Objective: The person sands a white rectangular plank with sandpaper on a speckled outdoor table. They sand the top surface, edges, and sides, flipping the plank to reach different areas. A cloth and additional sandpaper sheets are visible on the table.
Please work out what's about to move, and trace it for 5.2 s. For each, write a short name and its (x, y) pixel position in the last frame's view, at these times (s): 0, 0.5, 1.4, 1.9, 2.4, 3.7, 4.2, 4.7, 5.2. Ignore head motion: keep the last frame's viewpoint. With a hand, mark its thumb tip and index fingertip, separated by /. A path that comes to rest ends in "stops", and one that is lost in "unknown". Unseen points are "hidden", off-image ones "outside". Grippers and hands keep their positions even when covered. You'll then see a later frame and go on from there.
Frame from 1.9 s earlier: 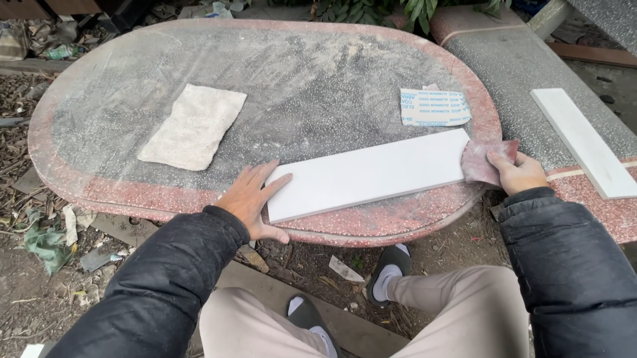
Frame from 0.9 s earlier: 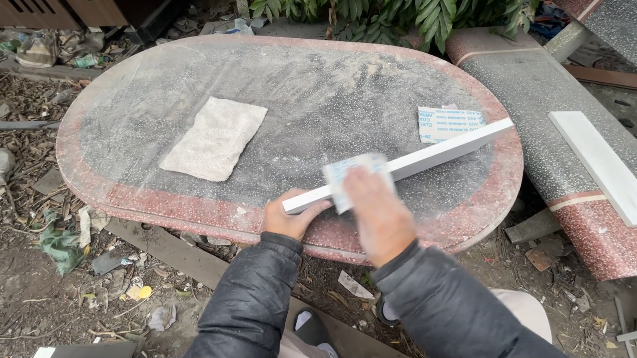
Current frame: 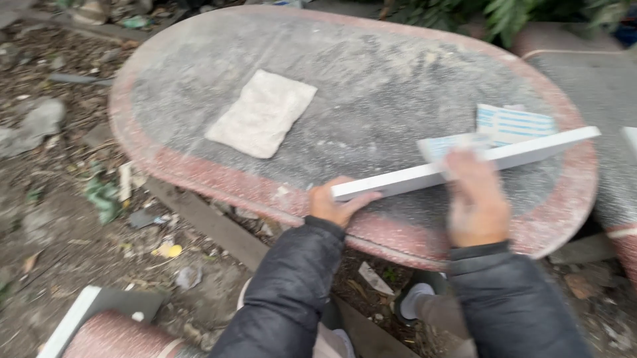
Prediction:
white rectangular plank: (468, 166) (465, 163) (463, 167) (467, 174) (466, 169) (465, 174) (468, 173) (459, 178) (437, 179)
maroon sandpaper sheet with blue-printed back: (453, 152) (398, 156) (459, 160) (337, 196) (387, 171) (481, 150) (445, 163) (364, 196) (522, 145)
left hand: (378, 195)/(362, 186) (376, 191)/(363, 187) (378, 201)/(359, 191) (383, 200)/(361, 196) (379, 202)/(358, 196) (381, 207)/(360, 199) (382, 210)/(361, 199) (360, 214)/(343, 215) (363, 214)/(345, 207)
right hand: (453, 179)/(445, 159) (420, 183)/(400, 158) (454, 181)/(454, 161) (340, 216)/(325, 198) (397, 191)/(386, 172) (486, 176)/(473, 154) (447, 183)/(440, 162) (378, 219)/(358, 201) (532, 170)/(521, 146)

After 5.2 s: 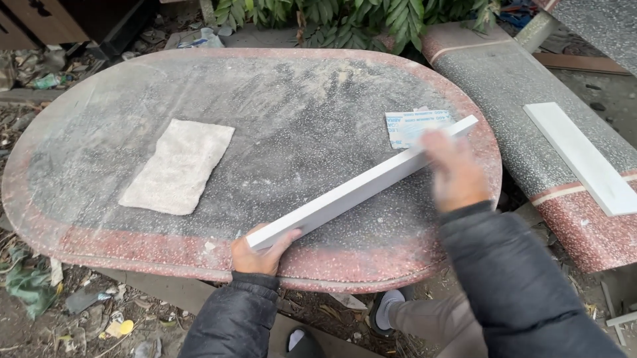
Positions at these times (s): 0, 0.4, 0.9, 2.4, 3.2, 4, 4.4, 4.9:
white rectangular plank: (363, 186) (358, 192) (360, 187) (379, 182) (384, 181) (383, 178) (391, 184) (416, 140)
maroon sandpaper sheet with blue-printed back: (428, 141) (458, 126) (458, 122) (307, 206) (345, 196) (541, 121) (509, 149) (548, 110)
left hand: (302, 234)/(283, 230) (293, 237)/(275, 227) (297, 233)/(280, 226) (300, 231)/(287, 217) (307, 229)/(293, 219) (315, 224)/(295, 213) (320, 232)/(308, 212) (408, 160)/(418, 172)
right hand: (441, 162)/(427, 142) (463, 152)/(450, 125) (472, 145)/(455, 121) (328, 223)/(307, 208) (373, 209)/(345, 195) (543, 136)/(544, 128) (509, 159)/(499, 176) (544, 138)/(527, 141)

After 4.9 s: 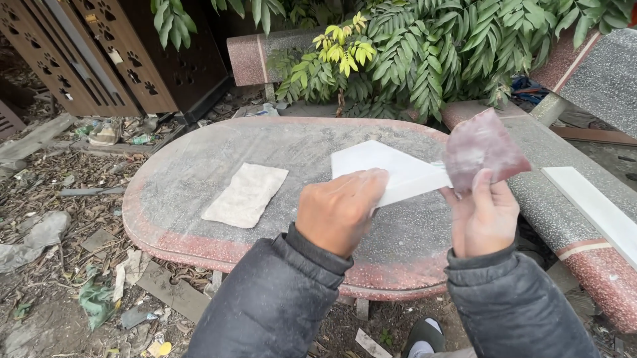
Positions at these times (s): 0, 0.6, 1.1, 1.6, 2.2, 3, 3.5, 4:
white rectangular plank: (386, 169) (359, 180) (352, 177) (360, 178) (359, 174) (358, 173) (358, 171) (365, 173)
maroon sandpaper sheet with blue-printed back: (483, 151) (442, 164) (378, 201) (417, 183) (385, 205) (414, 179) (412, 174) (398, 162)
left hand: (374, 176)/(379, 183) (378, 197)/(325, 152) (364, 192)/(362, 209) (401, 192)/(387, 191) (398, 184)/(397, 188) (391, 172)/(384, 190) (390, 168)/(385, 188) (384, 159)/(376, 181)
right hand: (485, 171)/(473, 173) (442, 194)/(430, 178) (407, 220)/(383, 193) (445, 211)/(420, 180) (417, 218)/(387, 197) (401, 206)/(384, 183) (407, 201)/(382, 175) (379, 189)/(369, 165)

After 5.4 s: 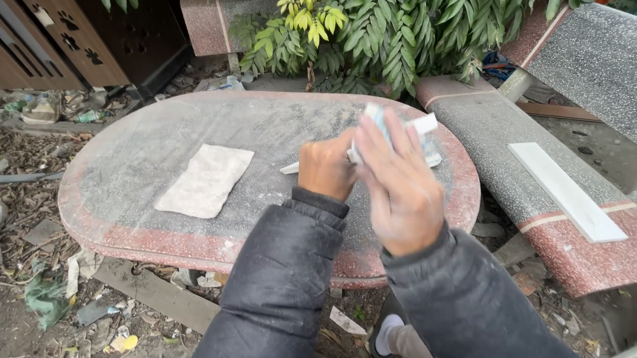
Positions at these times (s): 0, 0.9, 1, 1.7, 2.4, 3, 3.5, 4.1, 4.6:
white rectangular plank: (352, 154) (355, 158) (349, 155) (364, 152) (352, 151) (365, 152) (319, 125) (329, 217) (322, 231)
maroon sandpaper sheet with blue-printed back: (383, 134) (406, 135) (387, 152) (420, 126) (390, 149) (412, 139) (452, 220) (471, 207) (430, 200)
left hand: (367, 137)/(360, 150) (387, 162)/(365, 151) (370, 144)/(359, 160) (388, 154)/(377, 135) (374, 146)/(358, 153) (389, 155)/(370, 148) (322, 112)/(298, 113) (197, 227)/(214, 203) (252, 271)/(224, 251)
right hand: (364, 163)/(355, 135) (392, 165)/(384, 138) (380, 185)/(359, 153) (404, 152)/(401, 122) (367, 181)/(357, 157) (403, 168)/(387, 151) (459, 220)/(448, 225) (486, 196)/(475, 187) (438, 198)/(428, 208)

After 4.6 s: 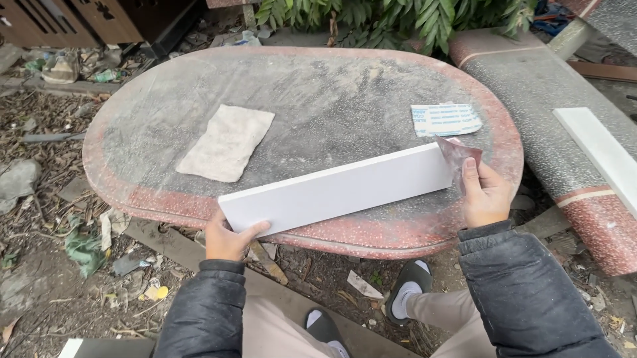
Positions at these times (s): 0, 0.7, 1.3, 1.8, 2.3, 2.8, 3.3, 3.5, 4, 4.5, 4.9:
white rectangular plank: (340, 190) (374, 194) (369, 193) (373, 191) (380, 187) (360, 192) (367, 191) (353, 195) (347, 189) (344, 198) (361, 174)
maroon sandpaper sheet with blue-printed back: (459, 161) (395, 175) (398, 163) (312, 212) (335, 186) (405, 144) (409, 144) (360, 167) (516, 132) (462, 172) (495, 147)
left hand: (269, 227)/(242, 207) (316, 237)/(299, 225) (306, 237)/(298, 224) (299, 239)/(287, 225) (298, 240)/(287, 226) (299, 237)/(286, 226) (302, 238)/(290, 223) (299, 243)/(287, 230) (289, 236)/(276, 228) (251, 247)/(253, 244) (253, 178)/(240, 179)
right hand: (468, 158)/(455, 169) (372, 199)/(363, 186) (387, 184)/(380, 169) (326, 220)/(310, 209) (343, 203)/(327, 194) (392, 159)/(373, 146) (410, 160)/(395, 152) (362, 186)/(346, 176) (540, 120)/(528, 120) (494, 168)/(467, 142) (529, 140)/(520, 133)

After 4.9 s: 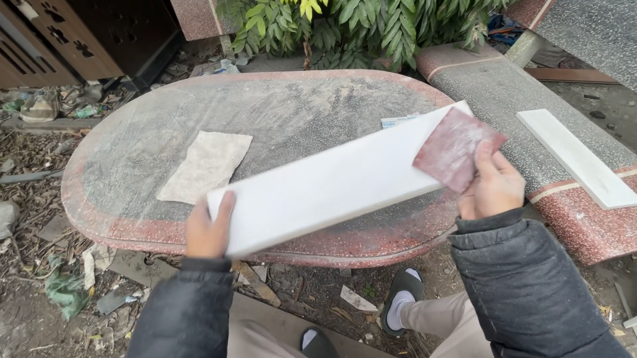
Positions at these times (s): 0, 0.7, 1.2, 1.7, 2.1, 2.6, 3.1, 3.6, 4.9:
white rectangular plank: (338, 184) (360, 176) (303, 167) (290, 150) (291, 152) (294, 152) (286, 153) (297, 149) (301, 141)
maroon sandpaper sheet with blue-printed back: (458, 149) (442, 192) (400, 197) (396, 195) (400, 183) (425, 180) (332, 190) (342, 173) (329, 180)
left hand: (236, 197)/(223, 199) (376, 190)/(400, 172) (322, 193)/(326, 177) (311, 163)/(311, 146) (311, 162)/(315, 146) (311, 166)/(322, 149) (319, 165)/(327, 151) (332, 158)/(333, 145) (336, 147)/(333, 130)
right hand: (485, 140)/(478, 134) (477, 204)/(465, 185) (437, 199)/(412, 173) (389, 210)/(404, 180) (406, 196)/(411, 169) (414, 182)/(423, 178) (331, 187)/(315, 168) (331, 178)/(320, 154) (331, 177)/(318, 159)

